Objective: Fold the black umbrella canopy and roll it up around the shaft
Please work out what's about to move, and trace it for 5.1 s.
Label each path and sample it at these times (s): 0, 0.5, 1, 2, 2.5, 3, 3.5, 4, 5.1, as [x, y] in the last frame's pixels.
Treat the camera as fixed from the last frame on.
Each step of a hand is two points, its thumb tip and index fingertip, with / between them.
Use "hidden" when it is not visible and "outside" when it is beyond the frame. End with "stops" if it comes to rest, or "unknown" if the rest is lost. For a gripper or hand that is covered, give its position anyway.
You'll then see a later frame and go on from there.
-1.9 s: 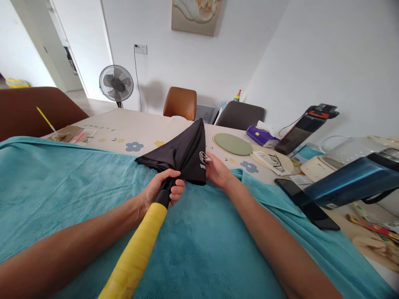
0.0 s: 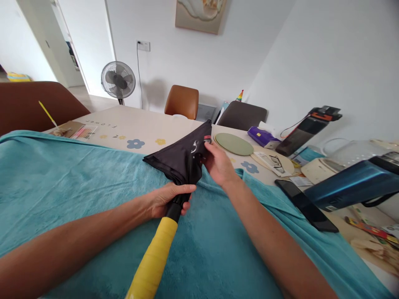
black umbrella with yellow handle: [186, 166] [183, 163] [185, 168] [191, 173] [188, 168] [188, 162] [188, 161] [190, 162] [191, 167]
left hand: [196, 186]/[190, 194] [188, 186]/[185, 190] [194, 192]/[197, 194] [198, 201]/[192, 208] [191, 189]/[189, 193] [183, 177]/[186, 176] [182, 175]/[188, 174] [182, 177]/[189, 176] [189, 182]/[190, 185]
right hand: [204, 143]/[202, 142] [210, 153]/[210, 151] [197, 152]/[186, 156] [190, 157]/[191, 163] [207, 152]/[201, 158] unknown

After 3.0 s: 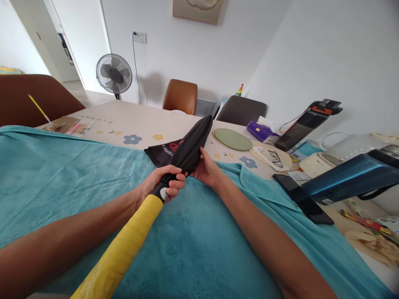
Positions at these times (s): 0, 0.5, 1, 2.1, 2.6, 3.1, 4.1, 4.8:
left hand: [180, 172]/[183, 171] [180, 170]/[186, 168] [180, 172]/[187, 170] [187, 177]/[188, 180] [187, 179]/[187, 183] [181, 167]/[187, 172] [181, 169]/[185, 180] [185, 175]/[186, 181]

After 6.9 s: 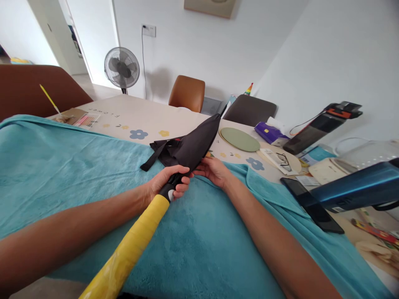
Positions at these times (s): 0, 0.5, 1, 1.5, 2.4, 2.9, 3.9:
black umbrella with yellow handle: [191, 154] [191, 153] [191, 152] [196, 154] [193, 149] [192, 148] [196, 166]
left hand: [189, 170]/[191, 174] [189, 170]/[192, 175] [187, 168]/[194, 172] [190, 173]/[200, 175] [185, 165]/[193, 166] [189, 172]/[187, 177] [192, 204]/[185, 205]
right hand: [199, 159]/[196, 157] [205, 157]/[204, 155] [202, 155]/[200, 155] [206, 151]/[203, 156] [209, 148]/[209, 155] [210, 147]/[206, 156] [201, 158]/[197, 155]

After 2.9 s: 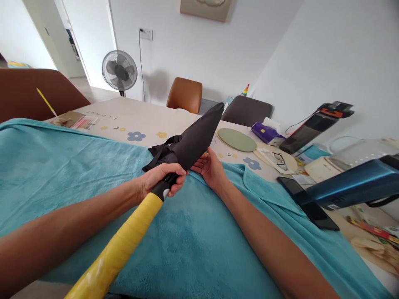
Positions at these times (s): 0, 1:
black umbrella with yellow handle: [189, 149] [193, 166]
left hand: [186, 172]/[184, 177] [189, 205]/[182, 206]
right hand: [207, 148]/[203, 156] [198, 159]/[194, 156]

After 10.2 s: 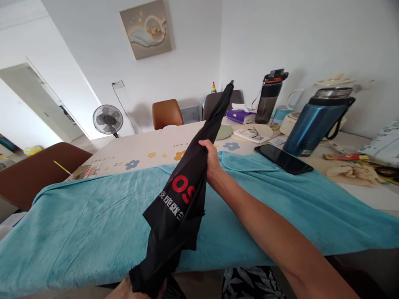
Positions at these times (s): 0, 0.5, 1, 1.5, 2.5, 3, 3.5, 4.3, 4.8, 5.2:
black umbrella with yellow handle: [182, 199] [179, 192] [172, 191] [175, 196] [174, 196] [178, 193] [177, 197] [181, 197] [184, 193] [182, 191]
right hand: [199, 142]/[194, 145] [188, 150]/[188, 153] [193, 156]/[195, 156] [191, 160]/[194, 160] [192, 160]/[195, 160] unknown

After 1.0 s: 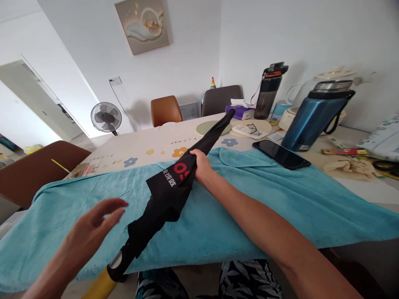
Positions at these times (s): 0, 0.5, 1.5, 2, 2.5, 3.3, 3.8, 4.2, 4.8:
black umbrella with yellow handle: [170, 187] [172, 192] [171, 192] [174, 189] [174, 193] [178, 193] [180, 189] [179, 187] [173, 184]
left hand: [125, 211]/[126, 207] [169, 187]/[174, 188] [165, 187]/[158, 190] [172, 179]/[175, 170] [177, 177]/[183, 181] unknown

